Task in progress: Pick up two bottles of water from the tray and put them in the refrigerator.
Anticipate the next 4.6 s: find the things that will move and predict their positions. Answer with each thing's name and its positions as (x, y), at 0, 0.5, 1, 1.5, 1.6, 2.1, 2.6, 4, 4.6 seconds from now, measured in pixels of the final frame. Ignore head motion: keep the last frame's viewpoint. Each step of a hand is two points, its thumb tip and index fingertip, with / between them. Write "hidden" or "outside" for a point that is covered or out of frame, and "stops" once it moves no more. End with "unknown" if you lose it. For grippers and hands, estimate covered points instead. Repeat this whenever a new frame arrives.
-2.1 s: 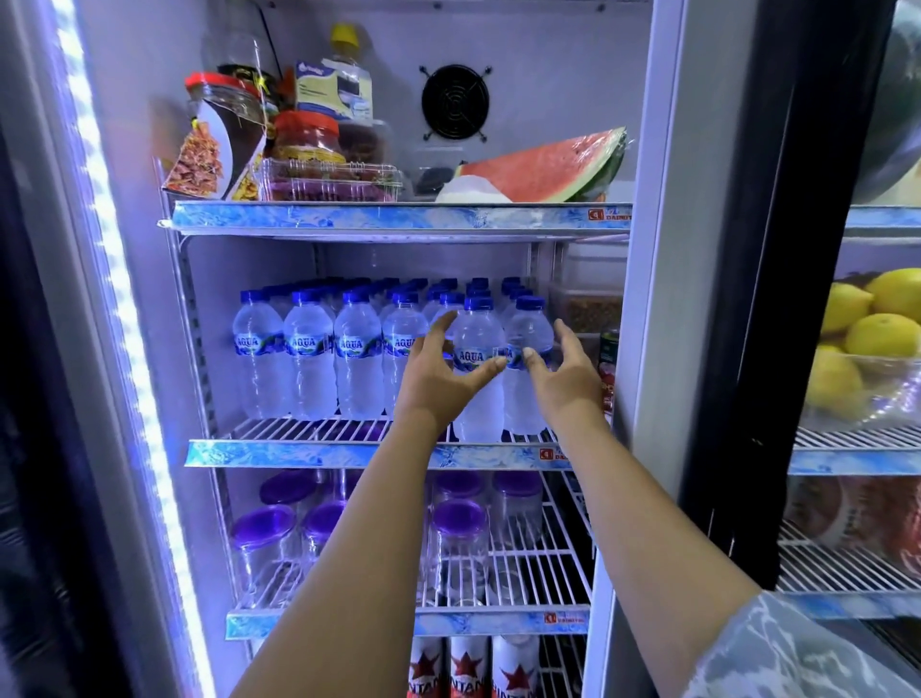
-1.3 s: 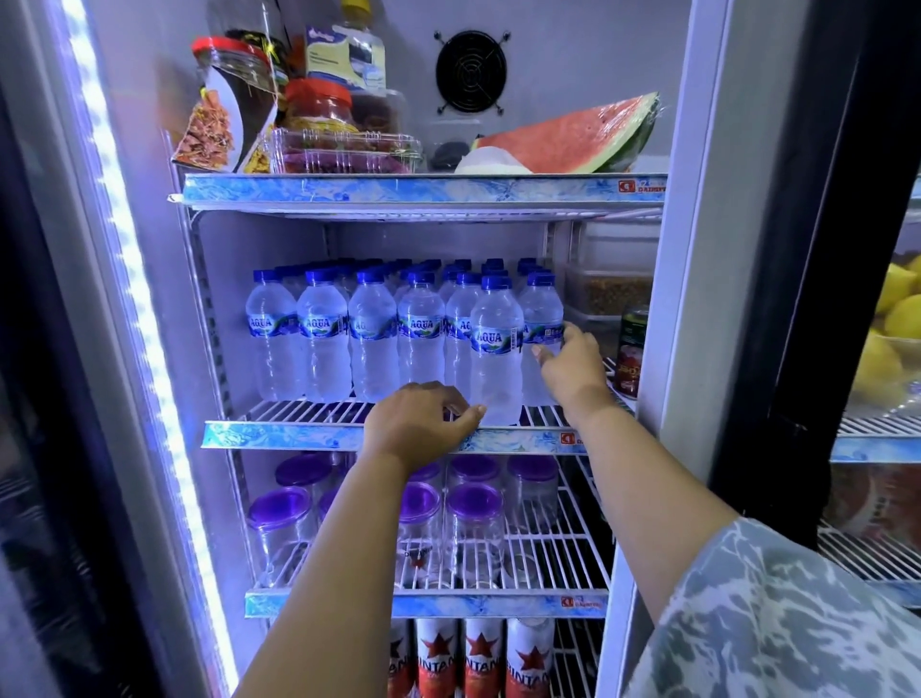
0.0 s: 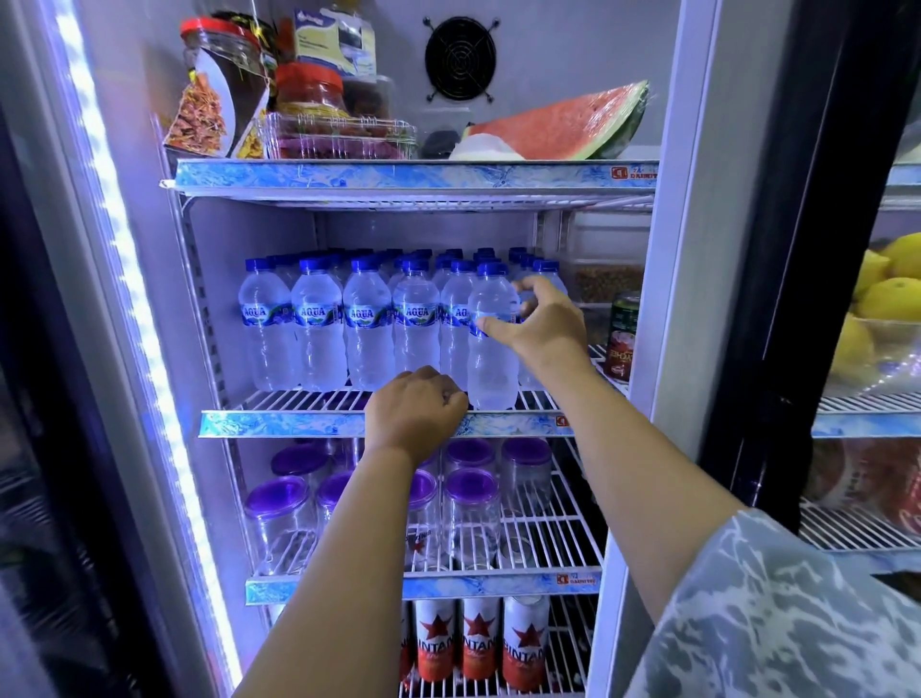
blue-capped water bottle: (492, 338) (505, 332) stops
blue-capped water bottle: (545, 295) (545, 295) (545, 325) (550, 326) (550, 327) (549, 348) (549, 348) (556, 326) (552, 335)
left hand: (451, 386)/(459, 395) (448, 386)/(458, 395) (449, 386)/(458, 395) (450, 387)/(458, 396) (450, 388)/(458, 396) (450, 387)/(457, 397) (449, 386)/(458, 397) (451, 386)/(446, 411) (452, 384)/(452, 403)
right hand: (479, 316)/(512, 293) (494, 308)/(523, 286) (549, 292)/(533, 260) (564, 293)/(547, 258) (562, 292)/(547, 258) (492, 252)/(508, 249) (503, 263)/(512, 256) (552, 290)/(564, 254) (498, 306)/(533, 269)

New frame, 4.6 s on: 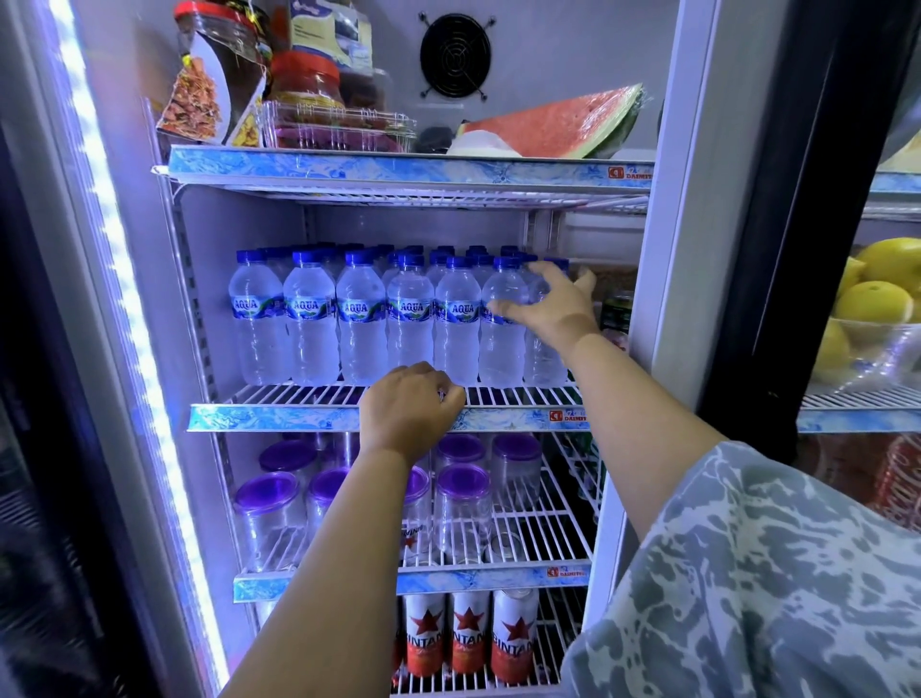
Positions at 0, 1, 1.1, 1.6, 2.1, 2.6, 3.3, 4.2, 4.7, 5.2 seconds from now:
left hand: (447, 379)/(446, 398) (448, 381)/(444, 404) (448, 381)/(444, 404) (468, 377)/(478, 381) outside outside outside outside outside outside/(703, 673)
right hand: (493, 302)/(527, 266) (546, 338)/(565, 311) (544, 337)/(564, 311) (574, 372)/(559, 352) outside outside outside outside outside outside/(794, 651)

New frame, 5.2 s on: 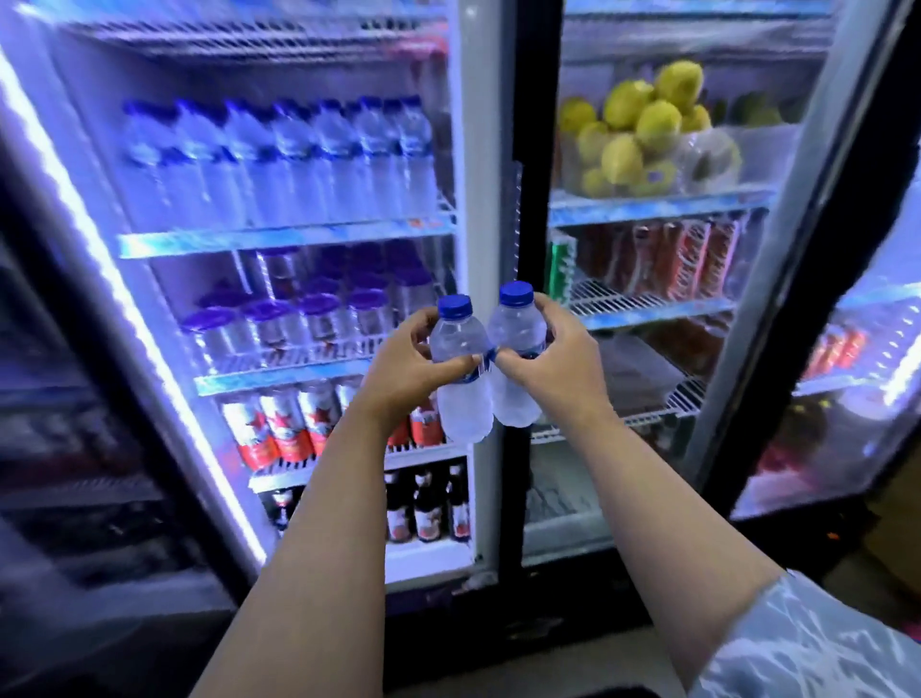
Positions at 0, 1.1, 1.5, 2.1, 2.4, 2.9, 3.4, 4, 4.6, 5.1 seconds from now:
blue-capped water bottle: (460, 367) (148, 158) (158, 171) (161, 173) (161, 174) (160, 173) (154, 169) (157, 168) stops
blue-capped water bottle: (515, 354) (218, 160) (212, 171) stops
left hand: (479, 365)/(465, 318) (155, 121)/(112, 106) (166, 137)/(121, 123) (188, 208)/(127, 180) (189, 192)/(134, 187) (186, 192)/(138, 185) (174, 187)/(131, 184) (179, 186)/(134, 189) (185, 192)/(139, 194) (188, 194)/(144, 201)
right hand: (500, 353)/(514, 302) (185, 132)/(223, 110) (188, 145)/(213, 122) (224, 211)/(267, 221) (234, 207)/(265, 235) (232, 210)/(260, 226) stops

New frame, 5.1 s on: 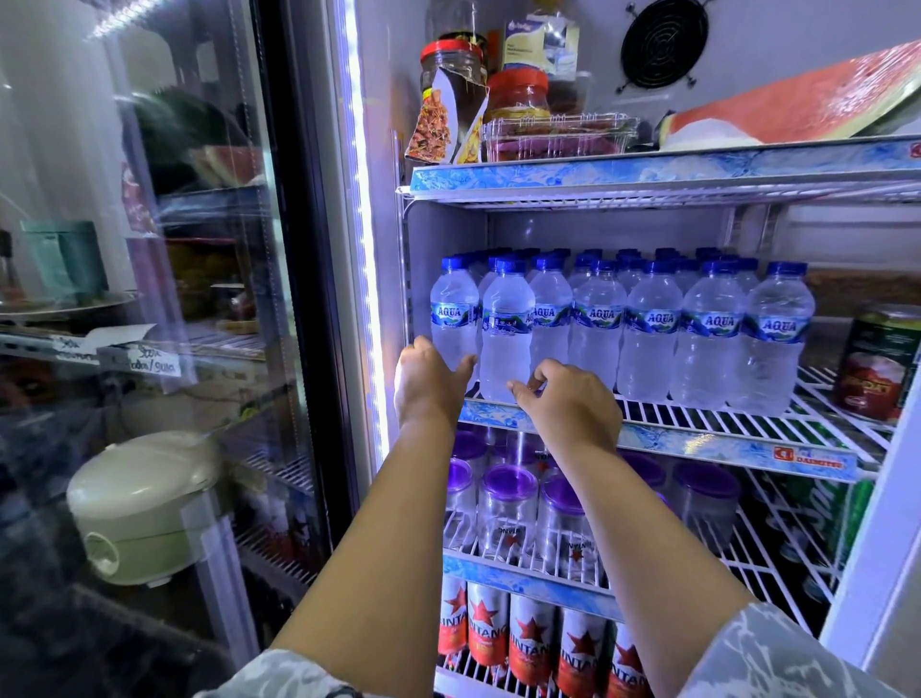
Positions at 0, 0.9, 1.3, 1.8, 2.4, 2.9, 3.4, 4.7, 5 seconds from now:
blue-capped water bottle: (455, 318) (450, 303) (450, 303) (451, 303) (439, 305) (441, 321) stops
left hand: (471, 351)/(428, 349) (516, 341)/(473, 312) (511, 346)/(477, 313) (529, 345)/(474, 323) (507, 352)/(470, 325) (454, 380)/(442, 384) (445, 386)/(434, 398) stops
right hand: (511, 376)/(537, 391) (551, 381)/(534, 386) (516, 378)/(530, 367) (522, 375)/(525, 370) (547, 387)/(533, 375) (494, 330)/(522, 307) (477, 333)/(520, 308) (428, 262)/(451, 257) (428, 272)/(451, 266)

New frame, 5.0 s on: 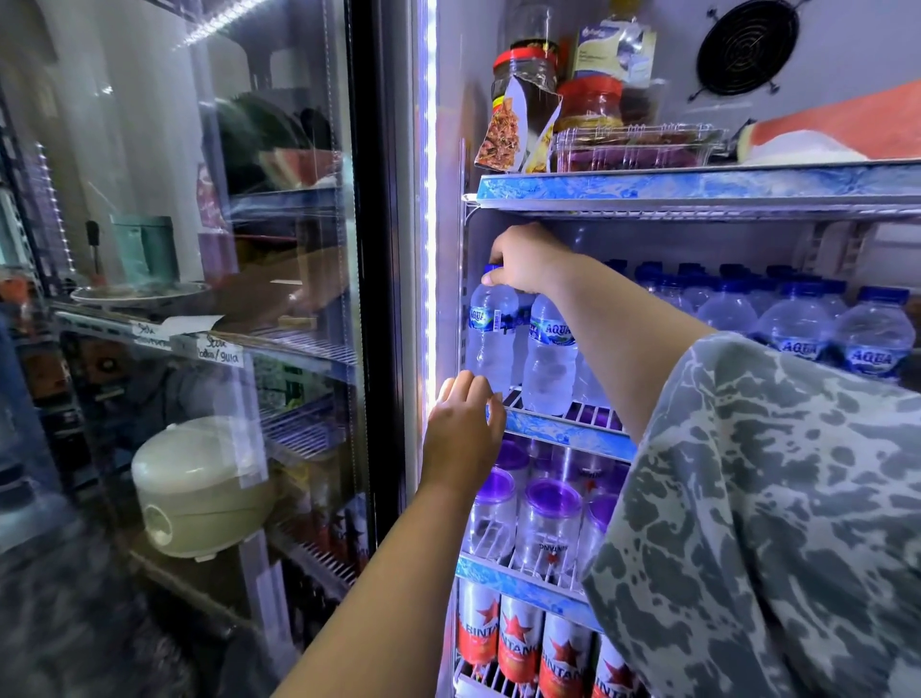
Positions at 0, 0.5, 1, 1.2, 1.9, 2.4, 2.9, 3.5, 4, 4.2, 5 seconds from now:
left hand: (490, 396)/(484, 404) (489, 396)/(486, 404) (491, 396)/(486, 405) (490, 396)/(485, 405) (491, 395)/(485, 404) (492, 394)/(486, 404) (491, 395)/(486, 403) (494, 395)/(488, 402) (566, 417)/(567, 418) (692, 506)/(689, 512) unknown
right hand: (485, 280)/(508, 275) (488, 276)/(497, 274) (501, 276)/(504, 276) (497, 276)/(503, 274) (507, 278)/(522, 262) (537, 287)/(558, 285) (528, 285)/(569, 284) (543, 282)/(563, 283) (662, 342)/(642, 335) (794, 474)/(764, 455) unknown

